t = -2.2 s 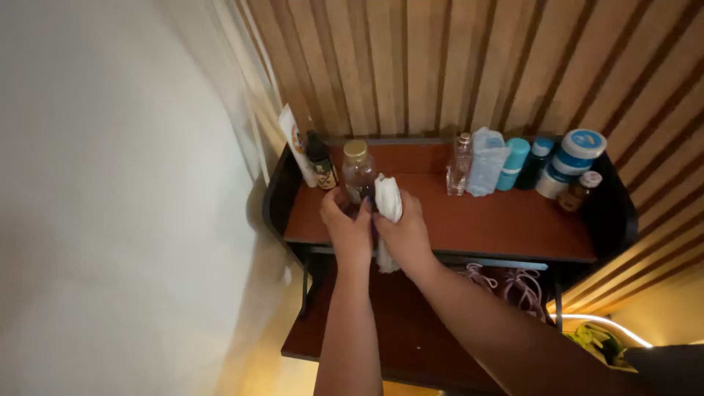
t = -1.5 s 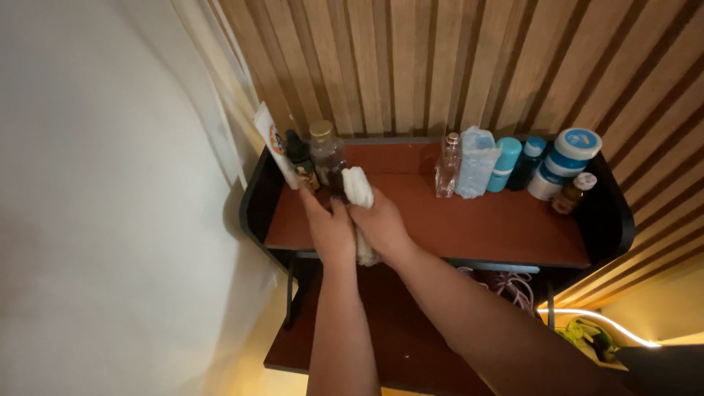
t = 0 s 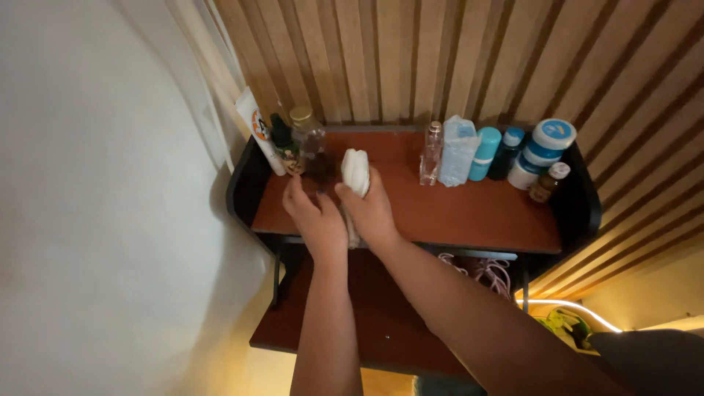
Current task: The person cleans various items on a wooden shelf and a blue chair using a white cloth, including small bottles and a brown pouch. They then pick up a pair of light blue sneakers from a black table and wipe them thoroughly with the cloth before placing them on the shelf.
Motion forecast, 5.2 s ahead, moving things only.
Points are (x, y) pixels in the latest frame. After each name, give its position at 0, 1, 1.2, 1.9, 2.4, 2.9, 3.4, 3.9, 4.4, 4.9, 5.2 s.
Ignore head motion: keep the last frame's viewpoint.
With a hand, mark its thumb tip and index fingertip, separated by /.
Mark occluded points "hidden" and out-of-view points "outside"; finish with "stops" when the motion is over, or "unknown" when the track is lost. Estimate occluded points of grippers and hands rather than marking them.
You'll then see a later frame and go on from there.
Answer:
white cloth: (354, 181) outside outside outside outside outside outside outside hidden hidden hidden
left hand: (318, 191)/(295, 172) outside outside outside outside outside outside outside outside outside unknown
right hand: (332, 183)/(360, 165) outside/(636, 380) outside outside outside outside outside outside unknown

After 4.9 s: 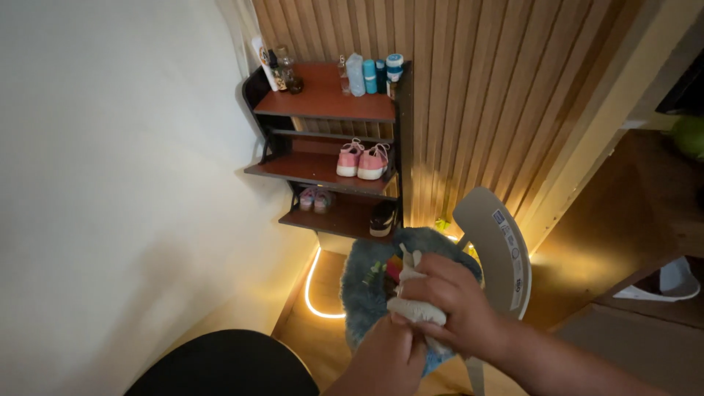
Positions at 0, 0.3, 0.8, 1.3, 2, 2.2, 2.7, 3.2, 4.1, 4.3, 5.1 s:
white cloth: (417, 308) (422, 284) (390, 292) (401, 285) (396, 306) (411, 301) (384, 307) (407, 291) (411, 332) (412, 329) (424, 297)
pair of small bottles with pink and teal caps: (379, 277) (366, 277) (344, 276) (342, 276) (348, 274) (350, 274) (354, 272) (360, 278) (354, 288) (356, 288) (392, 274)
left hand: (421, 342)/(426, 327) (409, 321)/(409, 299) (362, 290)/(358, 265) (363, 291)/(354, 257) (407, 320)/(410, 294) (418, 329)/(423, 306) (347, 285)/(372, 249) (381, 283)/(379, 267) (370, 292)/(364, 274) (377, 296)/(367, 273) (405, 286)/(396, 263)
right hand: (400, 321)/(398, 295) (401, 276)/(397, 264) (400, 317)/(382, 285) (405, 311)/(392, 276) (407, 327)/(373, 317) (418, 321)/(391, 303) (381, 321)/(360, 303) (407, 302)/(385, 277) (400, 315)/(395, 290) (401, 302)/(394, 283) (407, 301)/(399, 277)

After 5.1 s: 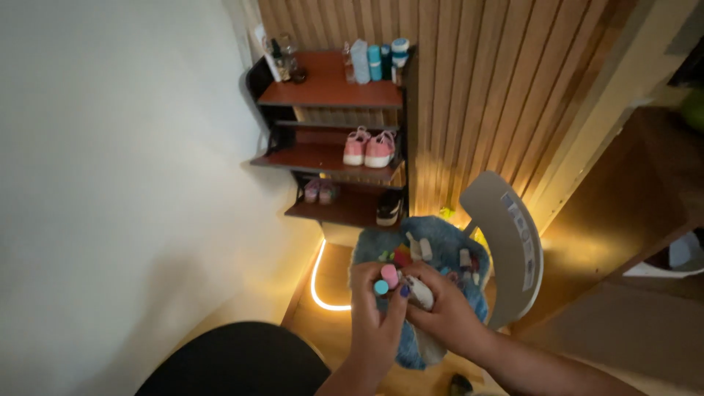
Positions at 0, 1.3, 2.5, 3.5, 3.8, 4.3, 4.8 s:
white cloth: (421, 303) (404, 143) (398, 116) (394, 125) (395, 126) (395, 129) (399, 179)
pair of small bottles with pink and teal caps: (386, 282) (380, 114) (397, 85) (402, 91) (403, 90) (390, 71) (390, 71)
left hand: (401, 294)/(391, 269) (387, 141)/(382, 123) (403, 102)/(403, 89) (404, 111)/(400, 96) (404, 110)/(400, 95) (387, 117)/(388, 106) (395, 177)/(385, 162)
right hand: (404, 306)/(395, 281) (398, 152)/(406, 119) (394, 118)/(399, 104) (387, 127)/(391, 112) (390, 129)/(392, 114) (396, 106)/(395, 106) (427, 174)/(421, 163)

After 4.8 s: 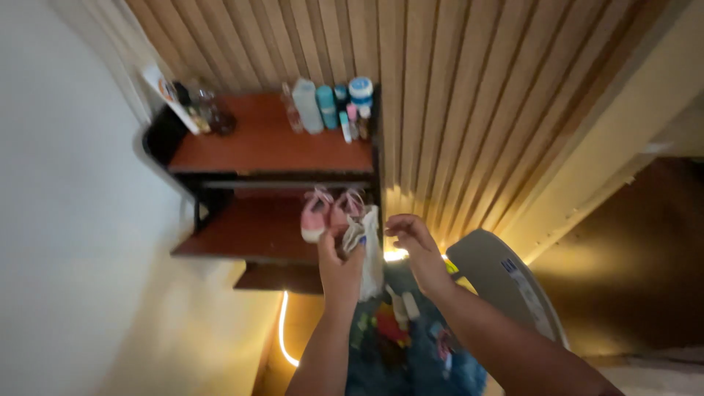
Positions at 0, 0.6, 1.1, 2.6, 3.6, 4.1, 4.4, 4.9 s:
white cloth: (366, 247) (414, 318) (414, 363) outside outside outside outside outside
brown patterned pouch: hidden hidden (389, 367) outside outside outside outside outside
left hand: (362, 248)/(345, 226) (404, 335)/(410, 321) (386, 395)/(392, 395) outside outside outside outside outside
right hand: (400, 236)/(390, 221) (401, 341)/(412, 295) (415, 375)/(425, 359) outside outside outside outside outside

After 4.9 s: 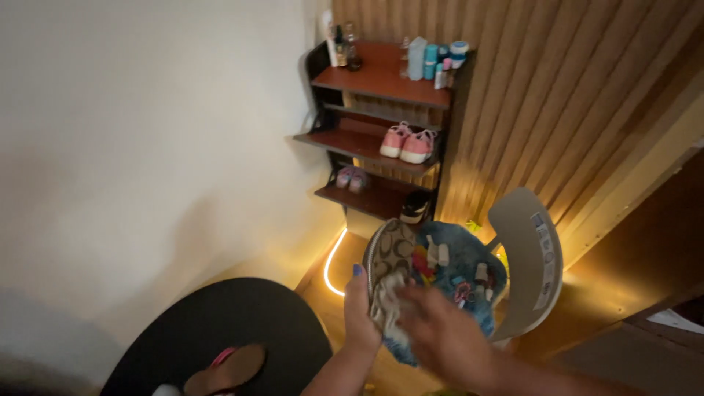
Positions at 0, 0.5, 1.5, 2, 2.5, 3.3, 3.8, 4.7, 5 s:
white cloth: (393, 304) (449, 216) (428, 159) (440, 142) (456, 138) (456, 149) (455, 171) (437, 290) (415, 320)
brown patterned pouch: (389, 267) (451, 245) (428, 169) (415, 91) (424, 83) stops
left hand: (353, 271)/(387, 267) (427, 253)/(431, 256) (411, 185)/(419, 193) (416, 139)/(409, 125) (429, 125)/(415, 107) (449, 140)/(439, 124) (444, 178)/(445, 157) (421, 297)/(420, 287) (410, 325)/(413, 309)
right hand: (417, 337)/(401, 318) (468, 245)/(460, 222) (436, 181)/(427, 163) (432, 164)/(444, 134) (445, 141)/(457, 132) (445, 151)/(458, 141) (450, 180)/(460, 165) (433, 294)/(441, 295) (413, 330)/(417, 332)

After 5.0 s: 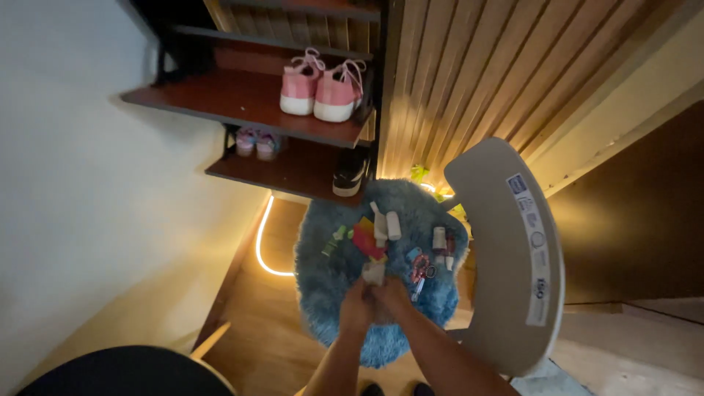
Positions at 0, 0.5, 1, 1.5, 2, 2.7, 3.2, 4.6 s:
white cloth: (374, 277) (367, 276) (361, 325) (311, 294) (322, 295) (426, 346) outside outside
small yellow item: hidden (375, 264) (342, 282) (315, 255) (267, 307) (383, 295) hidden outside
left hand: (370, 295)/(370, 276) (349, 295)/(348, 281) (335, 287)/(350, 278) (261, 297)/(318, 256) (256, 319)/(285, 264) (389, 349)/(405, 285) outside/(539, 329) outside/(674, 386)
right hand: (374, 289)/(378, 288) (366, 279)/(375, 275) (369, 334)/(355, 307) (342, 320)/(328, 288) (324, 314)/(321, 278) (410, 362)/(415, 338) outside outside/(687, 378)

